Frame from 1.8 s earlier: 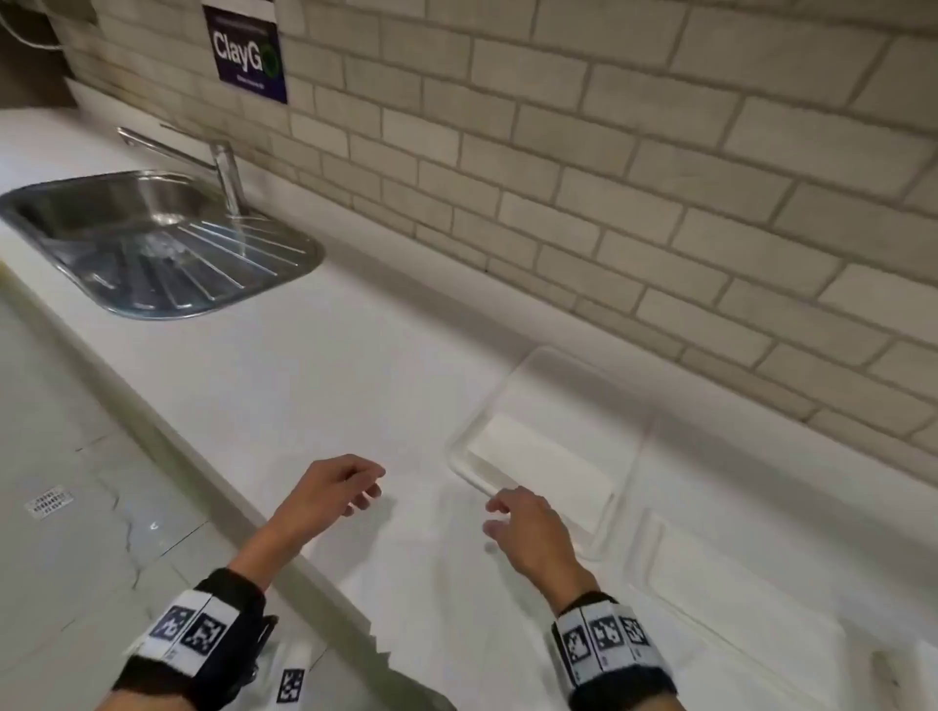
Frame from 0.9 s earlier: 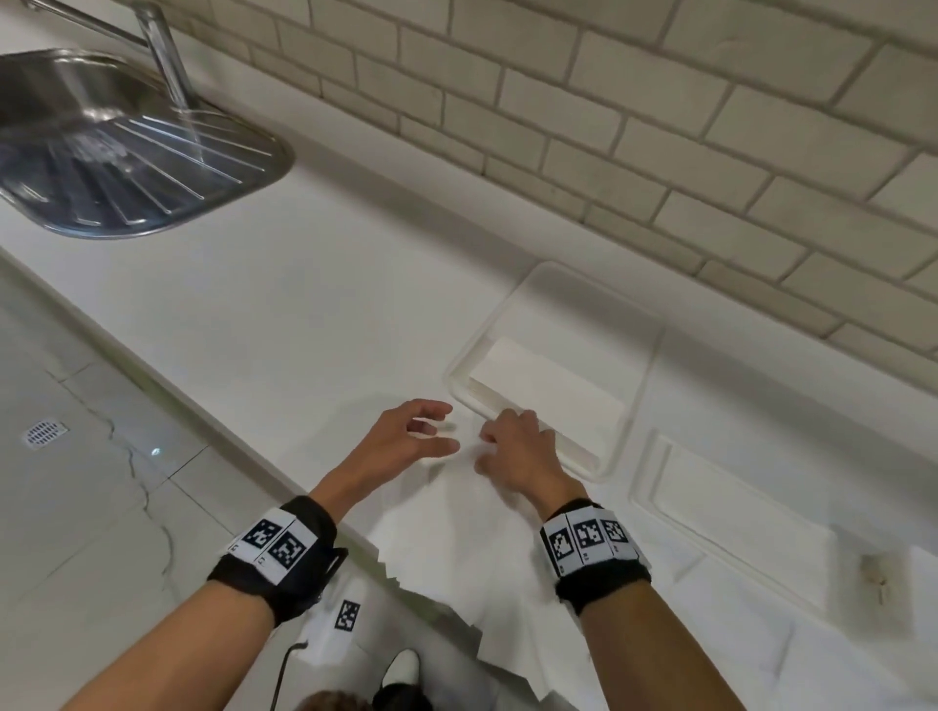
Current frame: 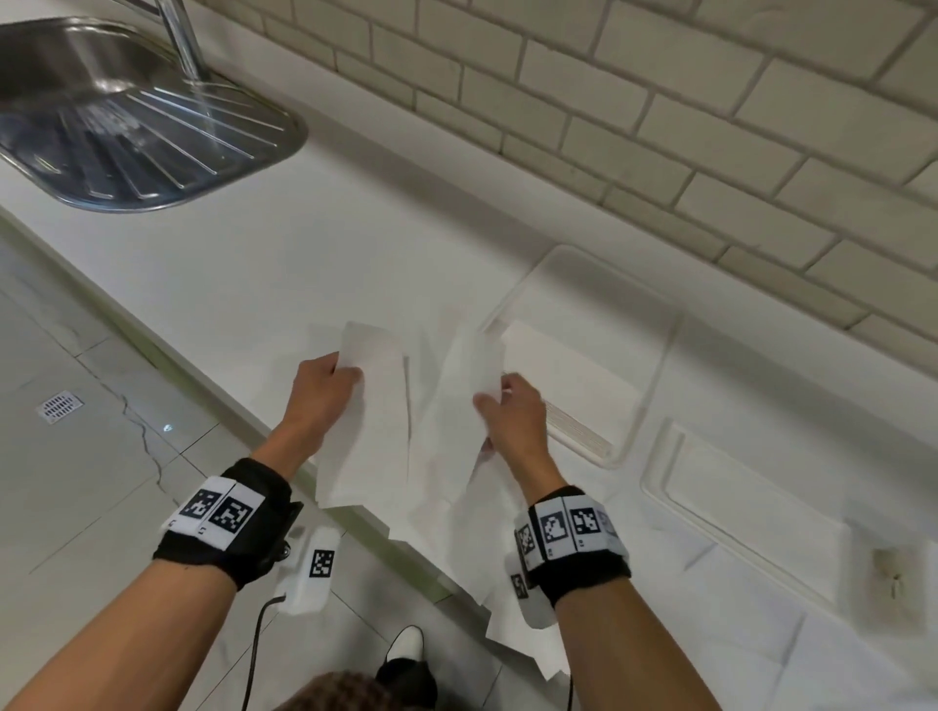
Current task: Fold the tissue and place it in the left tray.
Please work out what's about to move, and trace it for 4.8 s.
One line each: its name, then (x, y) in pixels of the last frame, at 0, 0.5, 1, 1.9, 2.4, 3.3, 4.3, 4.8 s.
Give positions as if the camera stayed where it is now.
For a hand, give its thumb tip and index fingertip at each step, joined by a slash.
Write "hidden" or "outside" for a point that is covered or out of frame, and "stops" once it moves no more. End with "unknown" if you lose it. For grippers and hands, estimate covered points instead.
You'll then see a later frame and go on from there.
white paper tissues: (369, 422) (424, 410) (388, 400) (474, 386) (501, 394) (505, 412) (473, 427) (494, 424)
left hand: (356, 375)/(367, 379) (421, 355)/(425, 363) (374, 352)/(388, 352) (474, 346)/(482, 343) (496, 389)/(495, 358) (500, 393)/(503, 383) (426, 416)/(435, 395) (440, 395)/(450, 386)
right hand: (477, 395)/(481, 391) (460, 377)/(462, 389) (478, 423)/(484, 418) (494, 366)/(536, 324) (500, 401)/(512, 375) (537, 383)/(537, 369) (518, 454)/(532, 422) (552, 448)/(549, 450)

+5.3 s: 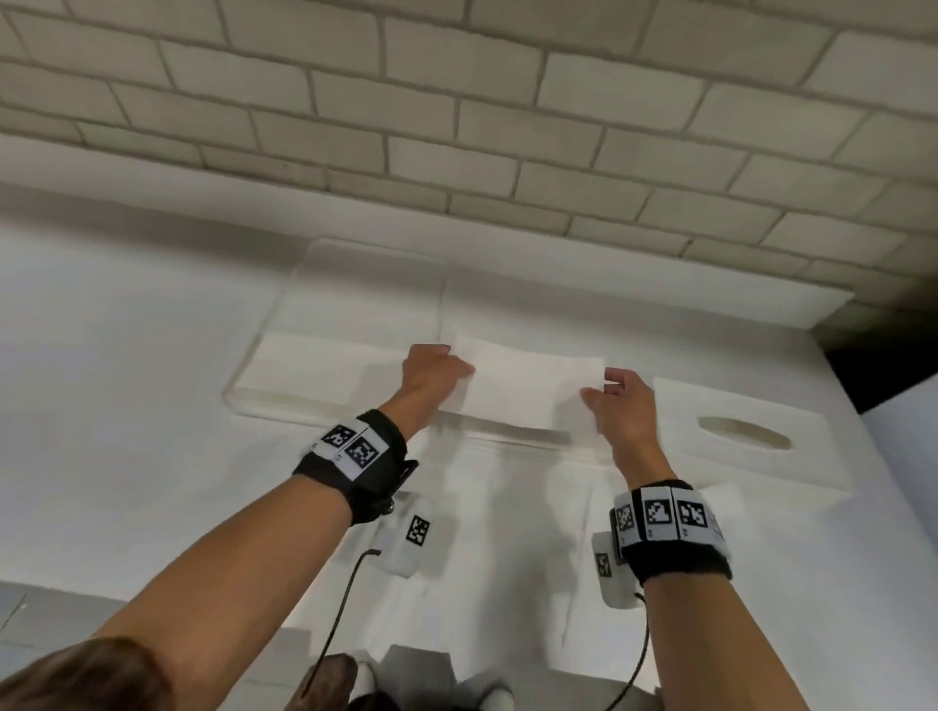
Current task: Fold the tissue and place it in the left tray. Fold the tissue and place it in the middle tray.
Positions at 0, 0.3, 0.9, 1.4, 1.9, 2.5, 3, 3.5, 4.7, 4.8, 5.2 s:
white paper tissues: (525, 388) (545, 405) (546, 412) (538, 418) stops
white paper tissues: hidden hidden hidden (347, 530) (347, 530) (297, 460) (304, 461) (351, 427) (391, 432) (382, 446) (351, 427)
left hand: (480, 369)/(459, 353) (490, 391)/(467, 380) (498, 394)/(476, 370) (306, 376)/(309, 360) (256, 433)/(256, 414) (246, 428)/(246, 440) (252, 407)/(272, 422) (286, 389)/(297, 395) (332, 384)/(360, 387) (336, 406)/(348, 396) (299, 403)/(312, 389)
right hand: (584, 387)/(597, 373) (606, 408)/(612, 391) (603, 427)/(611, 405) (372, 448)/(371, 430) (310, 465)/(320, 444) (351, 471)/(362, 441) (320, 445)/(311, 438) (373, 395)/(375, 374) (383, 379)/(391, 374) (398, 386)/(403, 387) (436, 482)/(454, 453)

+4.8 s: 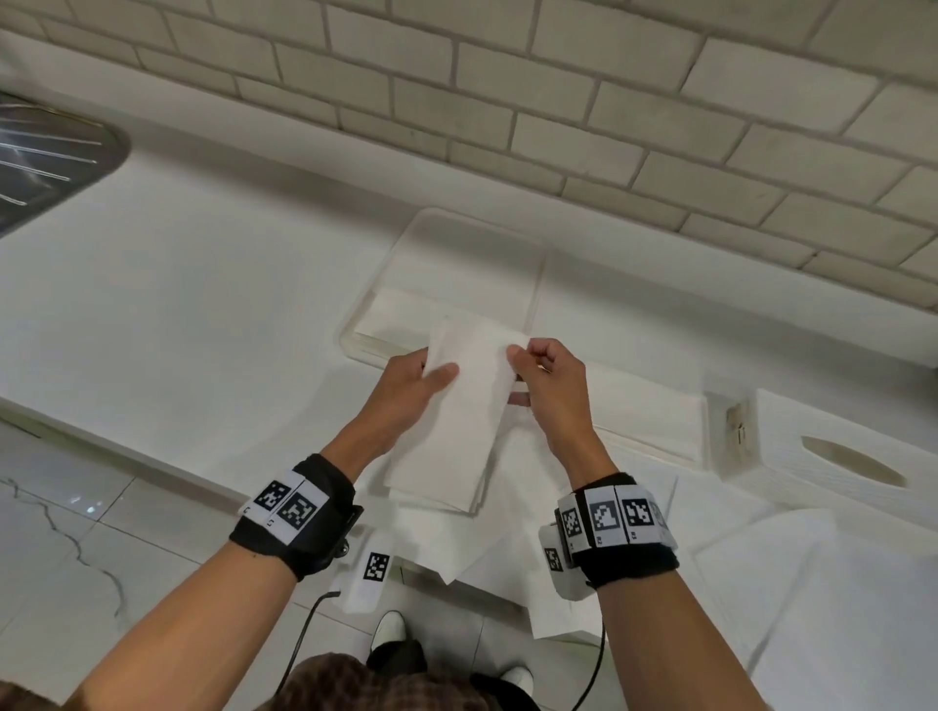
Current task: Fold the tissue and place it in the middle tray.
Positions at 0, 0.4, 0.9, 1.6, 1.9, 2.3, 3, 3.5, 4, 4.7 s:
white paper tissues: (454, 413) (429, 391) (443, 384) (457, 383) (469, 375) (472, 379) (471, 395) (440, 396) (434, 408) (652, 382)
left hand: (454, 361)/(463, 354) (421, 353)/(433, 343) (440, 349)/(456, 337) (461, 351)/(460, 331) (459, 359)/(456, 331) (461, 374)/(456, 340) (452, 377)/(455, 354) (395, 390)/(401, 376) (376, 409)/(386, 391) (576, 366)/(570, 345)
right hand: (511, 352)/(515, 354) (521, 451)/(538, 428) (498, 387)/(499, 384) (475, 359)/(481, 340) (469, 367)/(477, 343) (472, 383)/(477, 359) (512, 365)/(506, 363) (494, 405)/(491, 393) (492, 422)/(490, 403) (709, 396)/(723, 385)

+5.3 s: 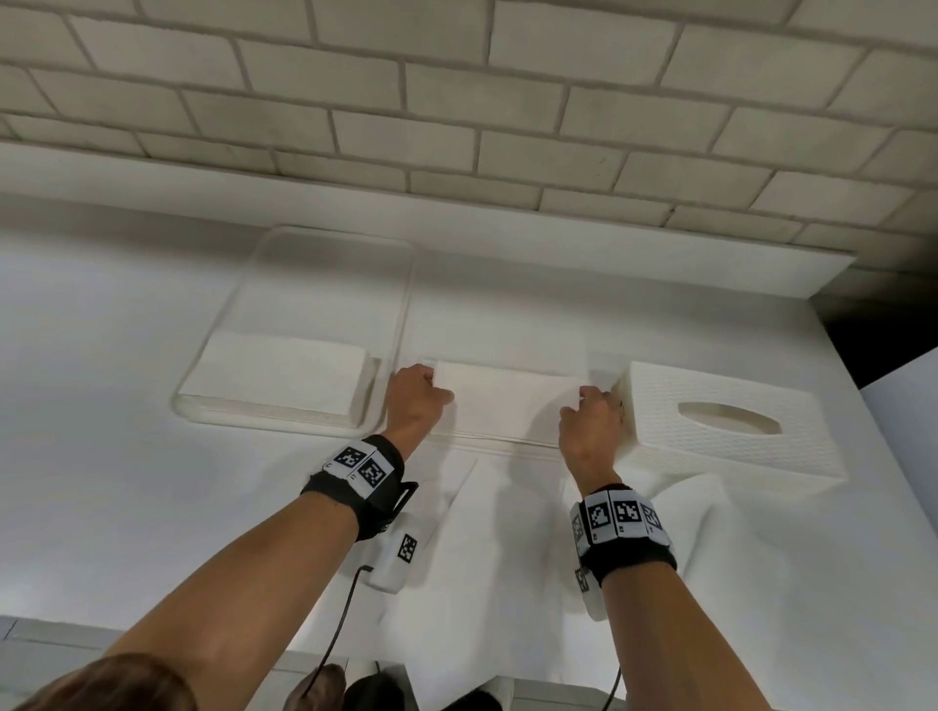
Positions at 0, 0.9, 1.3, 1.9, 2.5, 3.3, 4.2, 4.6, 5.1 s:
white paper tissues: (506, 403) (434, 599) stops
white paper tissues: (469, 564) (387, 523) (366, 428) (351, 430) (405, 482) (385, 476) (417, 469) (405, 446) (385, 459)
left hand: (447, 397)/(440, 392) (390, 486)/(395, 459) (345, 413)/(358, 413) (338, 392)/(354, 412) (378, 413)/(411, 422) (367, 425)/(378, 433) (421, 445)/(422, 413) (393, 436)/(396, 405) (389, 447)/(386, 417)
right hand: (572, 411)/(582, 394) (394, 457)/(404, 447) (495, 495)/(530, 469) (431, 458)/(419, 445) (423, 437)/(410, 415) (469, 538)/(461, 505) (448, 408)/(455, 405) (410, 429)/(453, 376) (393, 443)/(402, 412)

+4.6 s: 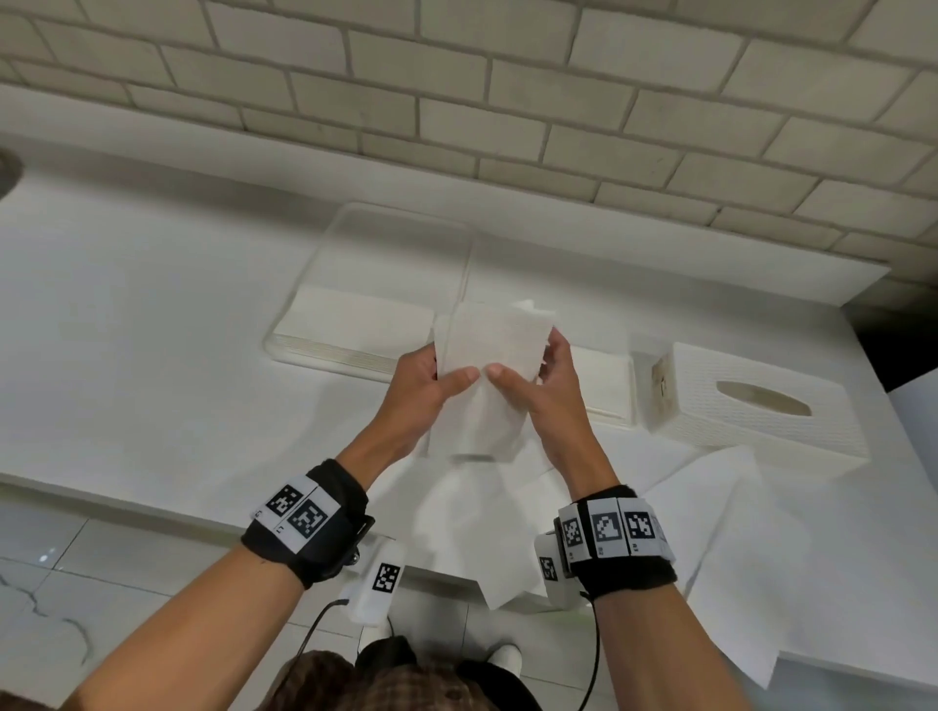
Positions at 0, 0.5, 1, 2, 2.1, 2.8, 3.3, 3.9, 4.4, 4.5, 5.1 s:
white paper tissues: (488, 378) (471, 387) (476, 393) (458, 411) (470, 408) (572, 354) (572, 358) (573, 373) stops
white paper tissues: hidden hidden hidden (509, 538) (509, 538) (509, 538) (509, 538) (515, 505) (598, 451) (606, 454) (594, 431)
left hand: (477, 371)/(479, 346) (471, 381)/(468, 357) (450, 389)/(451, 370) (404, 405)/(407, 402) (412, 395)/(417, 391) (506, 348)/(504, 339) (511, 343)/(490, 318) (568, 483)/(566, 436) (639, 427)/(645, 433) (648, 430)/(652, 434) (630, 399)/(637, 411)
right hand: (492, 366)/(526, 328) (476, 376)/(482, 354) (519, 367)/(515, 359) (518, 432)/(513, 419) (532, 423)/(531, 410) (618, 367)/(631, 351) (618, 383)/(638, 363) (571, 461)/(574, 449) (760, 543)/(814, 565) (755, 544)/(809, 565) (789, 490)/(799, 474)

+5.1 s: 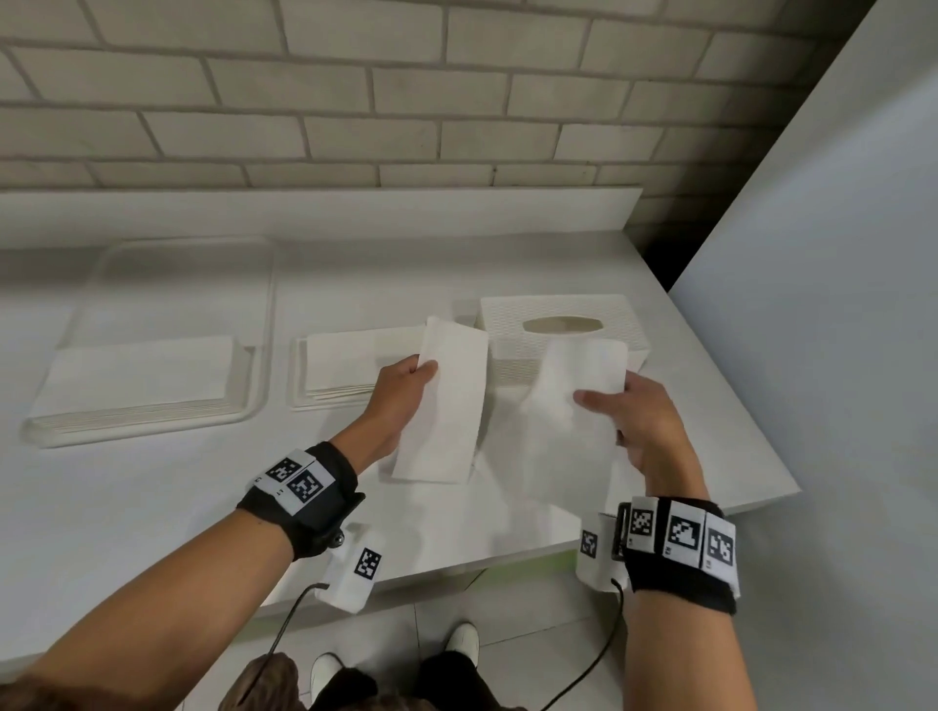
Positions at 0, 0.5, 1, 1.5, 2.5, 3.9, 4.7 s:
white paper tissues: (443, 402) (460, 419) (413, 414) (402, 402) (373, 390) (373, 427) (399, 353)
left hand: (435, 364)/(446, 372) (457, 389)/(462, 386) (395, 380)/(407, 379) (363, 357)/(385, 356) (343, 392)/(336, 358) (289, 436)/(293, 417) (328, 354)/(326, 343)
right hand: (575, 398)/(581, 382) (543, 400)/(578, 415) (535, 409)/(558, 396) (392, 380)/(426, 343) (356, 385)/(355, 362) (412, 422)/(404, 410) (444, 333)/(450, 322)

